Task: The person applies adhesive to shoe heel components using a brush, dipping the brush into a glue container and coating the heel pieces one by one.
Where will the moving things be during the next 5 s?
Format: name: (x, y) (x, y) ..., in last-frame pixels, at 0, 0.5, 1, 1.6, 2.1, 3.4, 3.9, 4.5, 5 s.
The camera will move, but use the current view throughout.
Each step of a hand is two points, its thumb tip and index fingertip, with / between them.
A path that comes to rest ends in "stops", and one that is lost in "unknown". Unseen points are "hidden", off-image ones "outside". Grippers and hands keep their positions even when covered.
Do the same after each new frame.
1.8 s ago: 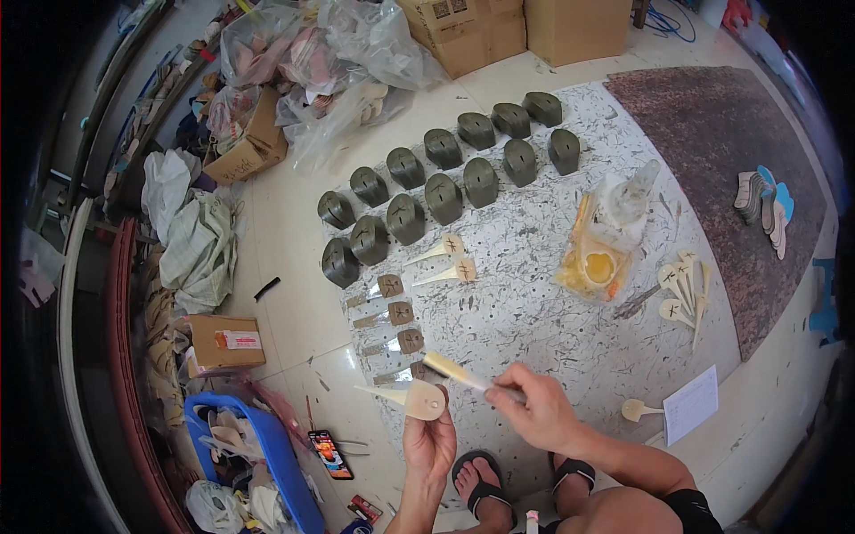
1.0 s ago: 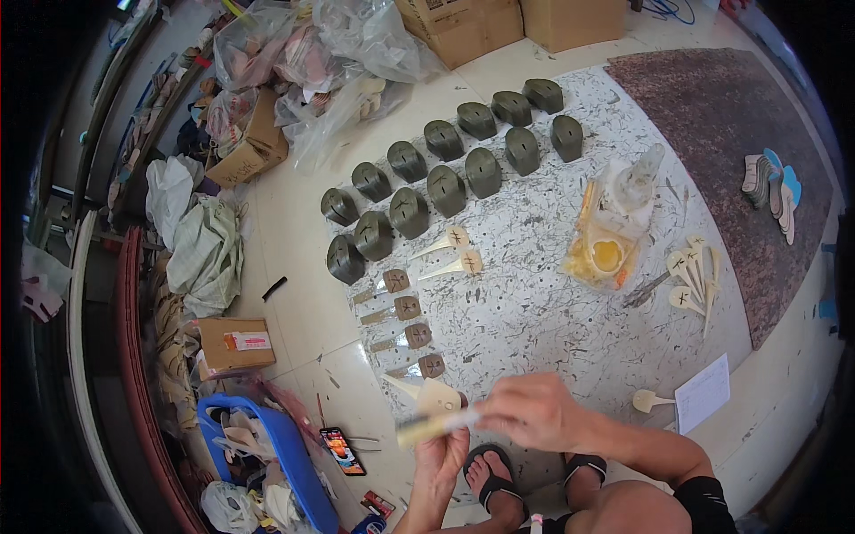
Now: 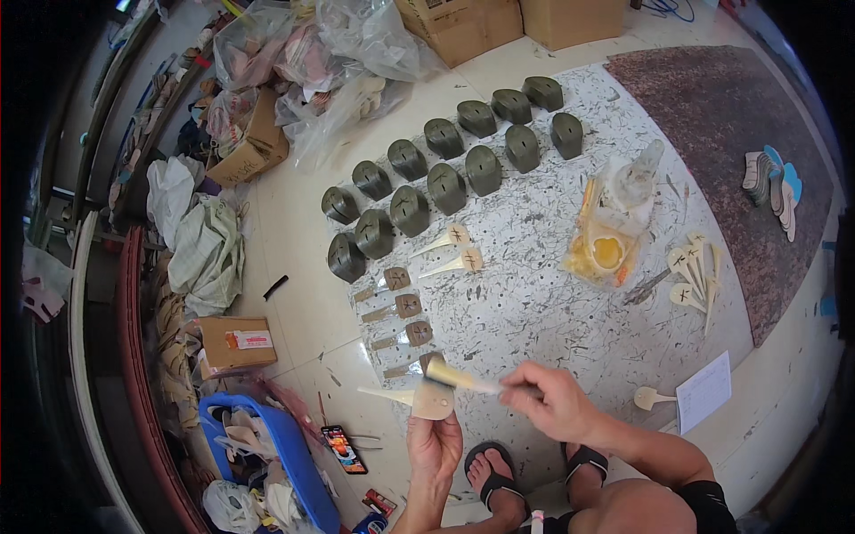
glue brush with black bristles: (468, 382) (469, 388) (453, 399) (460, 391) (476, 401) (493, 374) (496, 290) (495, 271) (629, 273)
cream stiletto heel: (422, 399) (408, 401) (412, 405) (410, 403) (407, 398) (470, 398) (485, 315) (469, 288) (469, 288)
left hand: (417, 405)/(420, 384) (408, 406)/(412, 387) (416, 406)/(418, 384) (413, 407)/(418, 388) (407, 406)/(411, 388) (476, 409)/(472, 394) (471, 399)/(467, 380) (472, 413)/(469, 398) (211, 426)/(253, 426)
right hand: (506, 399)/(507, 388) (507, 407)/(511, 397) (498, 403)/(499, 390) (503, 397)/(507, 381) (510, 425)/(511, 411) (494, 422)/(489, 373) (506, 330)/(510, 298) (502, 304)/(509, 264) (648, 295)/(660, 273)

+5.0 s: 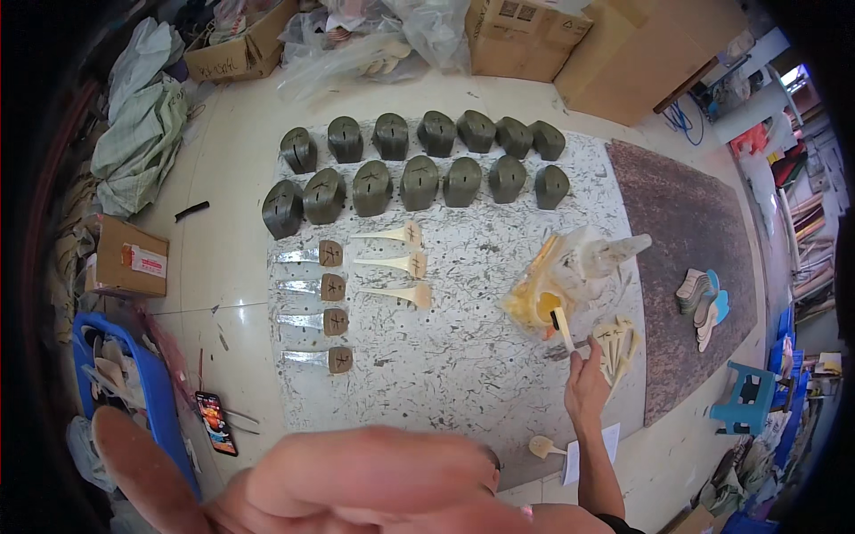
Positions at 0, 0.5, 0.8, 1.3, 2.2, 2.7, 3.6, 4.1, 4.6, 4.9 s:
cigarette: outside outside outside outside outside outside (302, 515) (301, 514) hidden hidden
right hand: (577, 355)/(592, 339) (571, 340)/(578, 329) (473, 303)/(485, 311) (335, 473)/(308, 422) (344, 419)/(347, 415) (347, 436)/(357, 434) (350, 449)/(360, 442) (345, 452)/(353, 445) (456, 363)/(479, 382) (563, 412)/(579, 400)

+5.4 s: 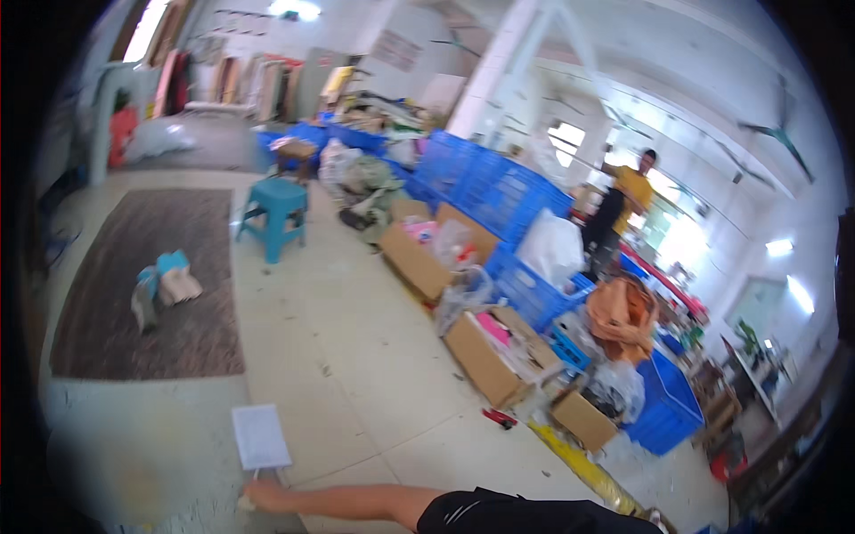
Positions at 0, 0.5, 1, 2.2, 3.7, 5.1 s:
glue brush with black bristles: hidden hidden hidden (135, 500) outside outside
cream stiletto heel: (247, 499) hidden hidden outside outside hidden
left hand: outside outside/(215, 525) outside outside unknown
right hand: (249, 497)/(250, 497) outside (253, 527)/(247, 527) (165, 512)/(152, 493) outside outside

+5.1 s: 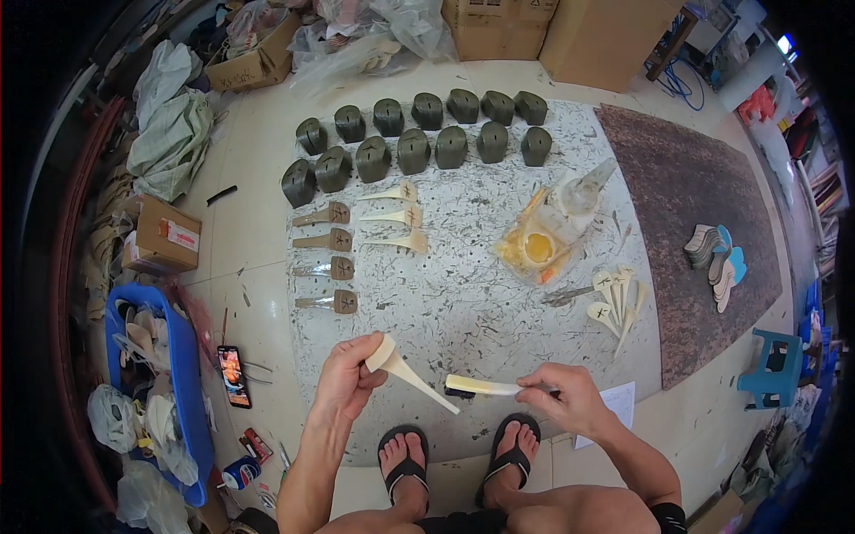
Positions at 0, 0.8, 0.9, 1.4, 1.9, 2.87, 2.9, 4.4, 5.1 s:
glue brush with black bristles: (486, 387) (472, 354) (456, 385) (442, 384) (465, 354) (463, 333) (481, 303) (510, 328) (446, 381)
cream stiletto heel: (395, 364) (411, 376) (410, 374) (426, 398) (422, 397) (425, 391) (425, 393) (391, 345) (389, 337)
left hand: (375, 332)/(380, 354) (394, 348)/(392, 370) (396, 348)/(397, 369) (404, 366)/(409, 378) (409, 374)/(420, 382) (406, 366)/(419, 377) (406, 364)/(418, 375) (363, 347)/(387, 330) (364, 343)/(386, 323)
right hand: (522, 404)/(523, 392) (504, 379)/(503, 373) (503, 379)/(504, 373) (490, 376)/(491, 363) (502, 352)/(504, 341) (508, 338)/(514, 326) (512, 332)/(517, 320) (529, 349)/(530, 343) (474, 405)/(469, 398)

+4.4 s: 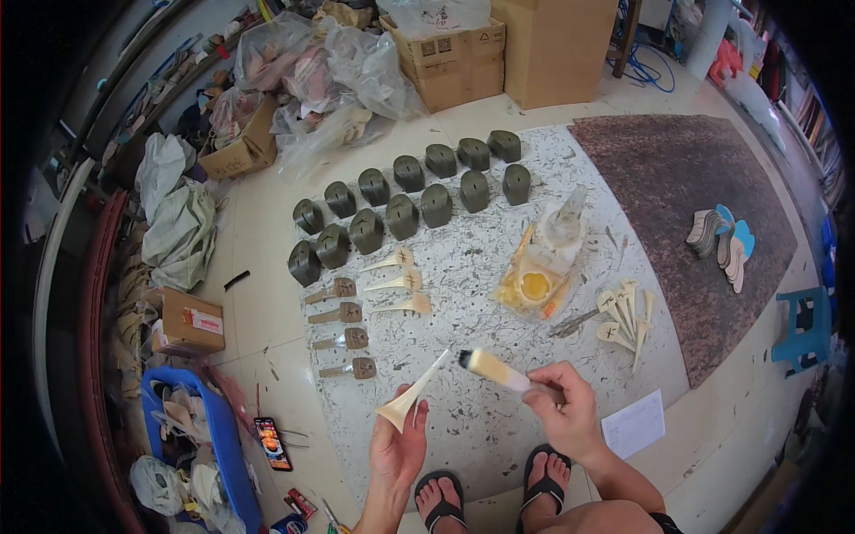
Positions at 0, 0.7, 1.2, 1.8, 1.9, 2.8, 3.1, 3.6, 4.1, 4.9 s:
glue brush with black bristles: (504, 374) (455, 429) (448, 398) (462, 385) (448, 380) (446, 384) (432, 396) (407, 423) (397, 460) (417, 447)
cream stiletto heel: (403, 403) (399, 397) (400, 399) (420, 377) (429, 383) (395, 399) (385, 406) (370, 406) (376, 413) (352, 412)
left hand: (378, 408)/(398, 391) (378, 405)/(395, 385) (380, 404)/(395, 389) (399, 396)/(421, 377) (412, 399)/(432, 383) (398, 408)/(403, 387) (388, 411)/(389, 389) (372, 418)/(373, 393) (377, 427)/(379, 401) (353, 422)/(360, 398)
right hand: (525, 390)/(526, 384) (482, 448)/(478, 441) (479, 412)/(485, 400) (448, 426)/(458, 405) (433, 415)/(440, 399) (474, 408)/(474, 401) (468, 415)/(470, 410) (446, 438)/(452, 422) (436, 459)/(440, 443) (460, 453)/(456, 442)

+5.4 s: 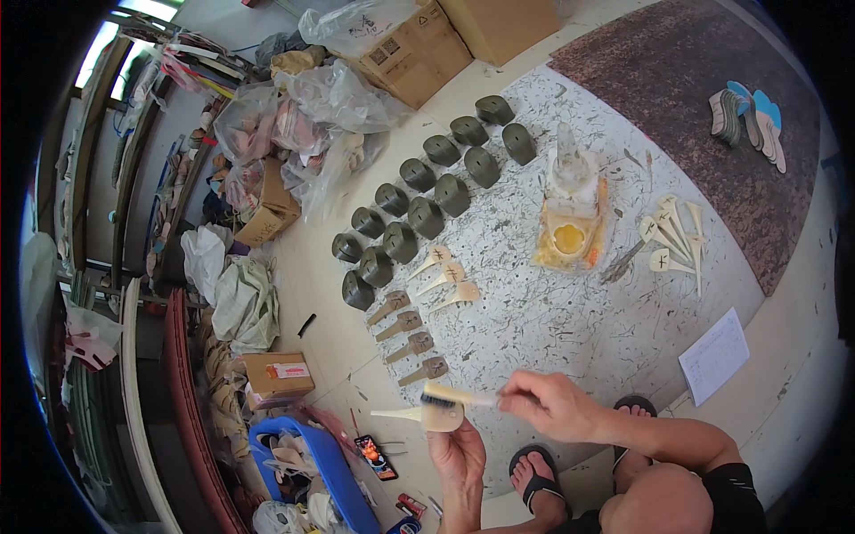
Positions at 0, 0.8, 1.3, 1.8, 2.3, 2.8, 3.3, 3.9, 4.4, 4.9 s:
glue brush with black bristles: (465, 396) (475, 410) (462, 378) (489, 417) (489, 436) (513, 405) (547, 347) (510, 331) (471, 324) (562, 283)
cream stiletto heel: (432, 415) (413, 413) (428, 410) (415, 414) (437, 404) (453, 399) (450, 396) (494, 364) (483, 340) (475, 321)
left hand: (430, 417)/(431, 394) (418, 420)/(421, 398) (426, 419)/(425, 396) (415, 424)/(418, 399) (443, 410)/(437, 394) (457, 407)/(447, 392) (460, 401)/(448, 384) (500, 378)/(496, 361) (495, 377)/(490, 367) (506, 381)/(505, 368)
right hand: (503, 404)/(508, 397) (515, 419)/(517, 410) (504, 393)/(506, 382) (528, 416)/(530, 402) (528, 436)/(524, 427) (553, 397)/(554, 382) (553, 408)/(558, 371) (504, 380)/(504, 353) (485, 338)/(483, 310) (558, 303)/(570, 273)

